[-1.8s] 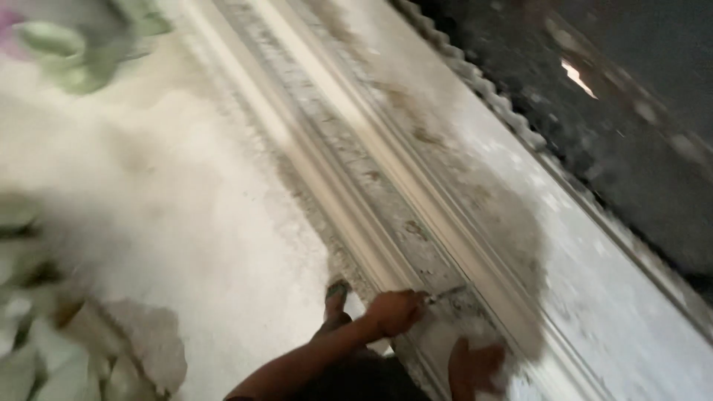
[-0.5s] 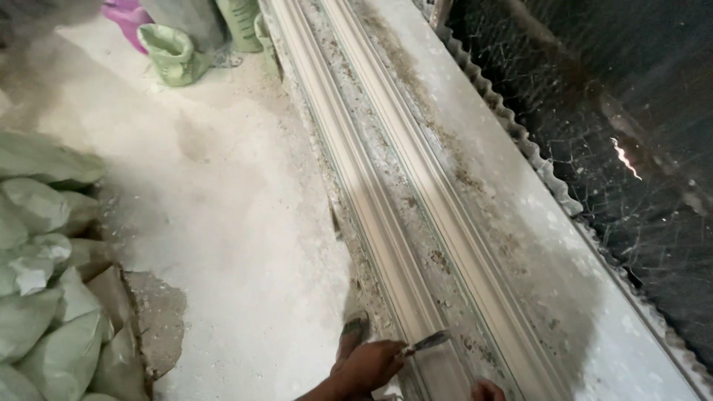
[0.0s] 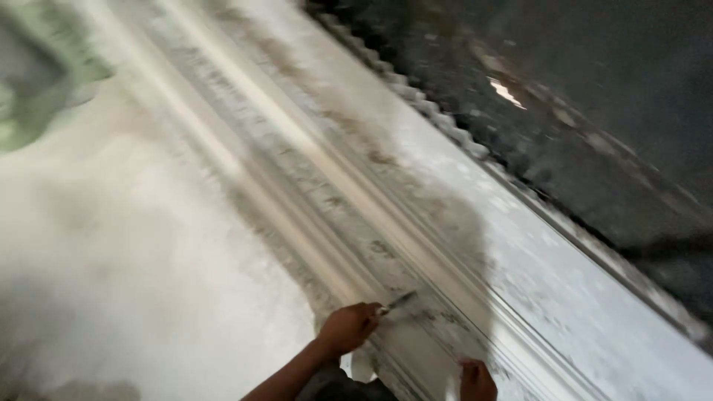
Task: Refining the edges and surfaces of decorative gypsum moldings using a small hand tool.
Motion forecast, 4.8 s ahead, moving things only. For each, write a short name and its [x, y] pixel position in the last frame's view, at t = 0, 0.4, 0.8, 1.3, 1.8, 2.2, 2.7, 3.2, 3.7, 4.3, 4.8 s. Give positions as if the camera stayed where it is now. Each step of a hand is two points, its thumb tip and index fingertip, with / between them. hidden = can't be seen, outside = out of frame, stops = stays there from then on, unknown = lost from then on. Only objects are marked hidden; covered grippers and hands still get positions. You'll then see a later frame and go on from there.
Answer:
small metal scraper knife: [393, 304] [371, 255] [367, 236] [392, 258] [406, 283] [423, 308] [427, 315] [458, 341] [449, 328] [447, 330] [470, 356]
left hand: [372, 321]/[377, 306] [353, 255]/[357, 251] [344, 233]/[353, 228] [369, 259]/[378, 255] [382, 284]/[388, 276] [397, 306]/[405, 297] [406, 321]/[414, 305] [426, 345]/[428, 335] [425, 330]/[427, 319] [426, 335]/[425, 321] [445, 359]/[447, 344]
right hand: [462, 361]/[462, 362] [454, 363]/[486, 357] [454, 354]/[480, 356] [448, 352]/[475, 352] [443, 350]/[472, 354] [441, 353]/[472, 355] [443, 358]/[471, 359] [450, 370]/[487, 367] outside outside outside

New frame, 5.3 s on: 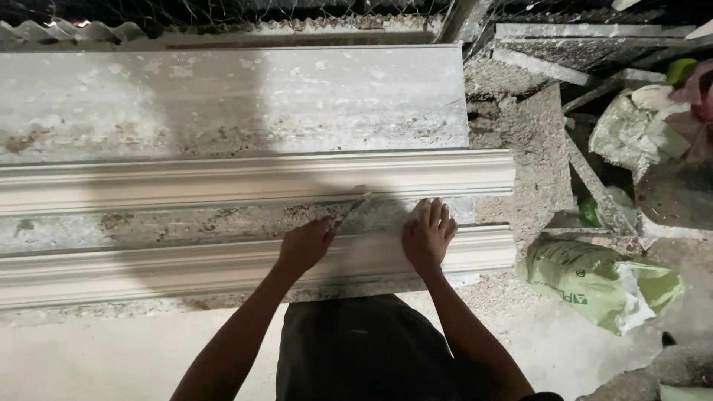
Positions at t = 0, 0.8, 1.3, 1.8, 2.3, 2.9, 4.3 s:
small metal scraper knife: [349, 212] [355, 210] [364, 210] [374, 212] [391, 213] [455, 209] [516, 213]
left hand: [333, 231]/[328, 222] [339, 230]/[333, 222] [349, 230]/[341, 219] [359, 232]/[353, 223] [379, 234]/[371, 222] [437, 228]/[431, 219] [502, 233]/[489, 229]
right hand: [412, 223]/[427, 200] [412, 224]/[426, 201] [414, 224]/[428, 203] [413, 225]/[428, 205] [462, 220]/[484, 204] [476, 219]/[494, 203] [521, 224]/[529, 203]

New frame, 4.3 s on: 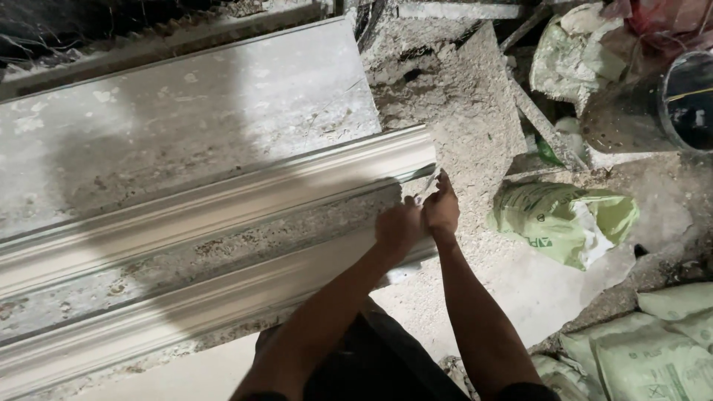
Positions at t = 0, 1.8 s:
small metal scraper knife: [426, 186] [384, 199]
left hand: [416, 211]/[405, 209] [369, 231]/[364, 212]
right hand: [435, 195]/[439, 170] [440, 168]/[443, 155]

